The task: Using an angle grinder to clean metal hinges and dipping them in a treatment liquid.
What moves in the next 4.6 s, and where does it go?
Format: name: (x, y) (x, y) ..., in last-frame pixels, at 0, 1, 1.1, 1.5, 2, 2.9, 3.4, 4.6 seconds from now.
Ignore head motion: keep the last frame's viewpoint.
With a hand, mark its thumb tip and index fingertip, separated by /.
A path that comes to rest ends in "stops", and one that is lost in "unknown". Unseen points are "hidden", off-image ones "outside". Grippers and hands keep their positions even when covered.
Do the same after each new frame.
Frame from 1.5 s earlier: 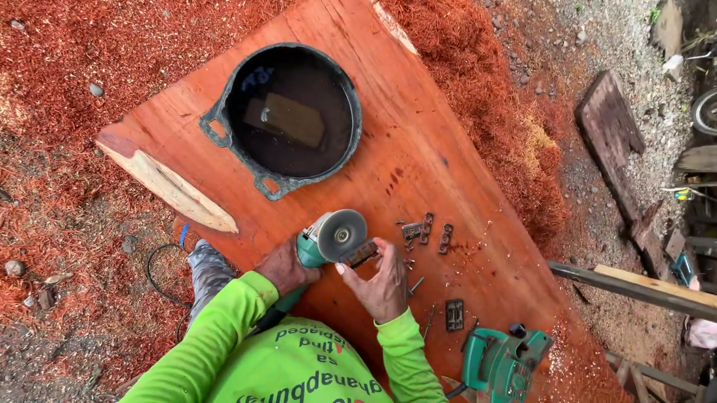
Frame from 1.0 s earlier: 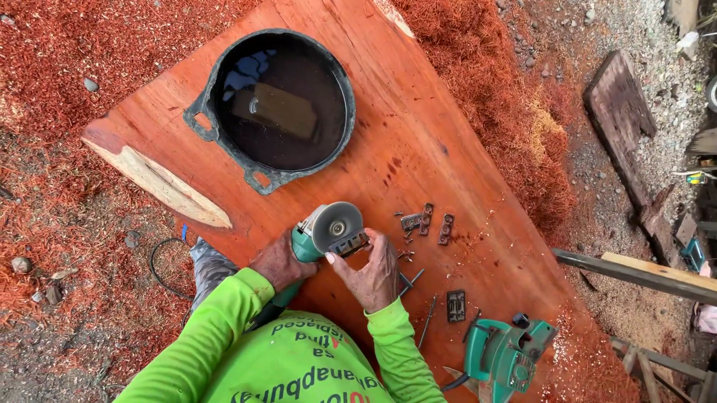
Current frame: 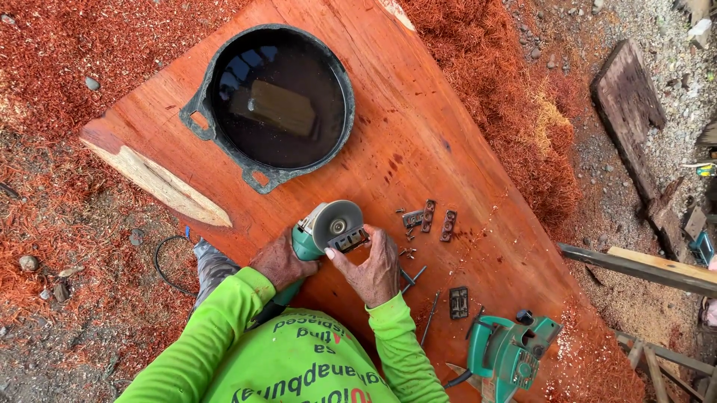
slotted rectangular metal hinge plate: (348, 241) (352, 237) (352, 237) (356, 235) (358, 235) (364, 232) (368, 232) (346, 243)
right hand: (326, 252)/(363, 225) (330, 249)/(365, 225) (330, 248)/(366, 225) (334, 247)/(368, 225) (337, 245)/(371, 225) (345, 239)/(378, 224) (349, 239)/(381, 225) (324, 256)/(359, 229)

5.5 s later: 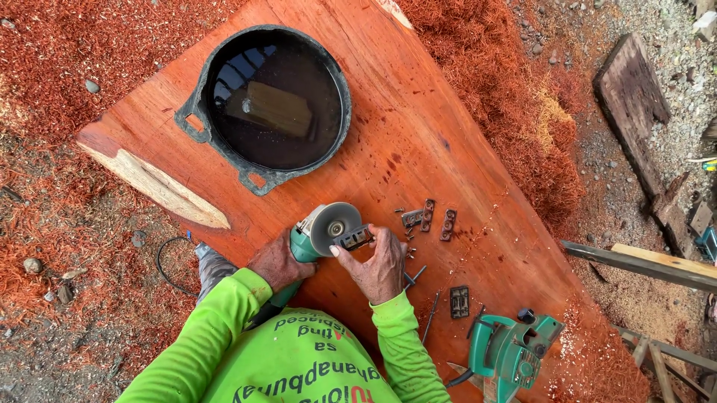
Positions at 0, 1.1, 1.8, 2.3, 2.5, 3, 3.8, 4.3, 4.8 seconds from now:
slotted rectangular metal hinge plate: (353, 238) (364, 231) (370, 229) (348, 243) (345, 244) (347, 242) (356, 236) (361, 234) (365, 231)
right hand: (329, 250)/(366, 226) (344, 240)/(378, 224) (351, 239)/(384, 224) (324, 259)/(361, 230) (323, 259)/(359, 228) (325, 256)/(361, 228) (333, 249)/(369, 226) (339, 244)/(375, 226) (344, 241)/(379, 225)

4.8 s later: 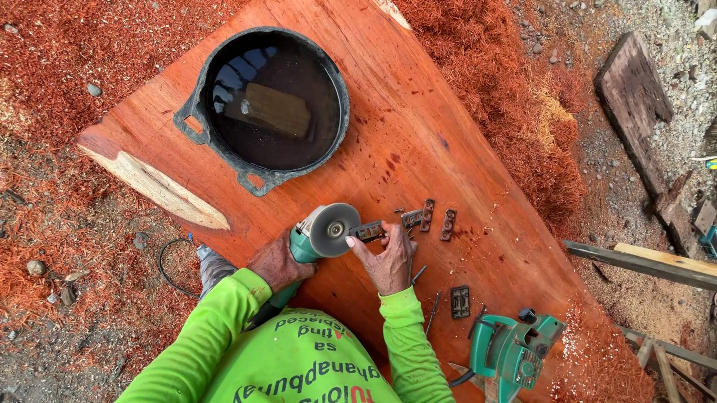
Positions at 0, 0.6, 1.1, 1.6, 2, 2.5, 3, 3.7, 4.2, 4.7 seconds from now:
slotted rectangular metal hinge plate: (366, 232) (366, 231) (357, 234) (350, 238) (346, 241) (346, 241) (351, 238) (361, 235) (364, 233) (368, 230)
right hand: (345, 241)/(380, 225) (344, 241)/(379, 224) (334, 246)/(371, 225) (328, 249)/(365, 228) (323, 252)/(362, 230) (323, 253)/(362, 230) (328, 249)/(367, 228) (337, 244)/(374, 227) (342, 241)/(379, 226) (346, 239)/(382, 226)

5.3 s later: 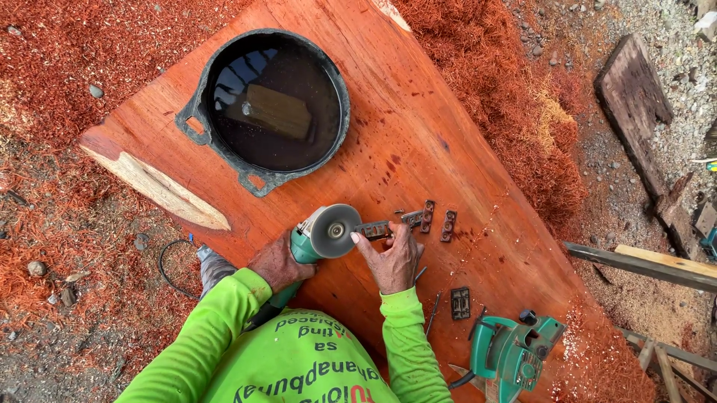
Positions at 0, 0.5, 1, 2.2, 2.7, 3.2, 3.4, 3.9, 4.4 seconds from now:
slotted rectangular metal hinge plate: (372, 231) (366, 232) (361, 233) (348, 239) (346, 240) (351, 238) (355, 236) (359, 234) (364, 232)
right hand: (351, 238)/(387, 226) (345, 241)/(381, 227) (338, 241)/(376, 225) (323, 251)/(363, 229) (323, 252)/(362, 229) (327, 249)/(367, 228) (331, 247)/(370, 228) (336, 244)/(373, 227) (342, 241)/(379, 227)

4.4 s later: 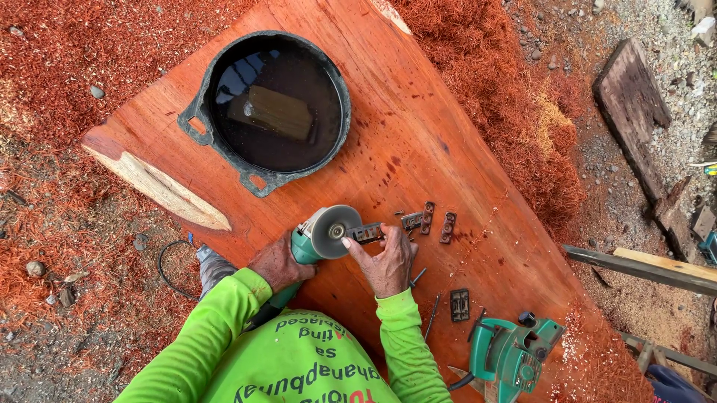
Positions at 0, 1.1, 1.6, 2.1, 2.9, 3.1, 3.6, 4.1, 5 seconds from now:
slotted rectangular metal hinge plate: (364, 233) (363, 234) (355, 237) (349, 239) (344, 244) (344, 244) (350, 240) (355, 237) (366, 231)
right hand: (343, 242)/(379, 228) (341, 243)/(379, 227) (331, 247)/(370, 229) (326, 251)/(365, 230) (321, 256)/(360, 233) (320, 256)/(359, 233) (325, 252)/(365, 230) (332, 248)/(370, 229) (344, 242)/(380, 226)

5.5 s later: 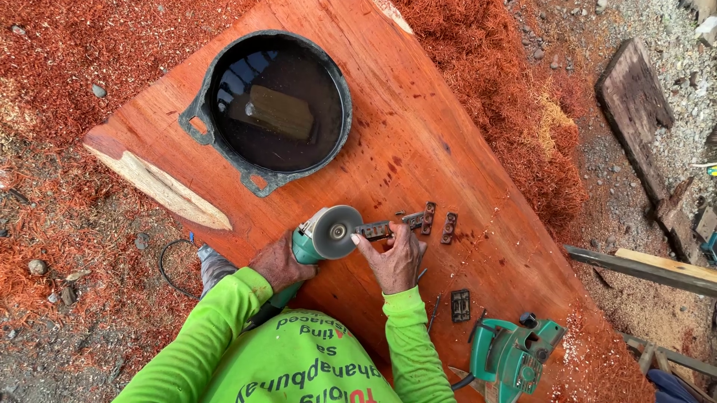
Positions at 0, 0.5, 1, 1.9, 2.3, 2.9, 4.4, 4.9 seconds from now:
slotted rectangular metal hinge plate: (373, 231) (370, 231) (362, 234) (351, 239) (349, 242) (347, 244) (361, 235) (366, 232)
right hand: (351, 239)/(387, 227) (347, 239)/(384, 225) (338, 243)/(376, 227) (327, 252)/(366, 229) (325, 253)/(363, 230) (325, 256)/(362, 231) (339, 247)/(374, 229) (343, 244)/(379, 227)

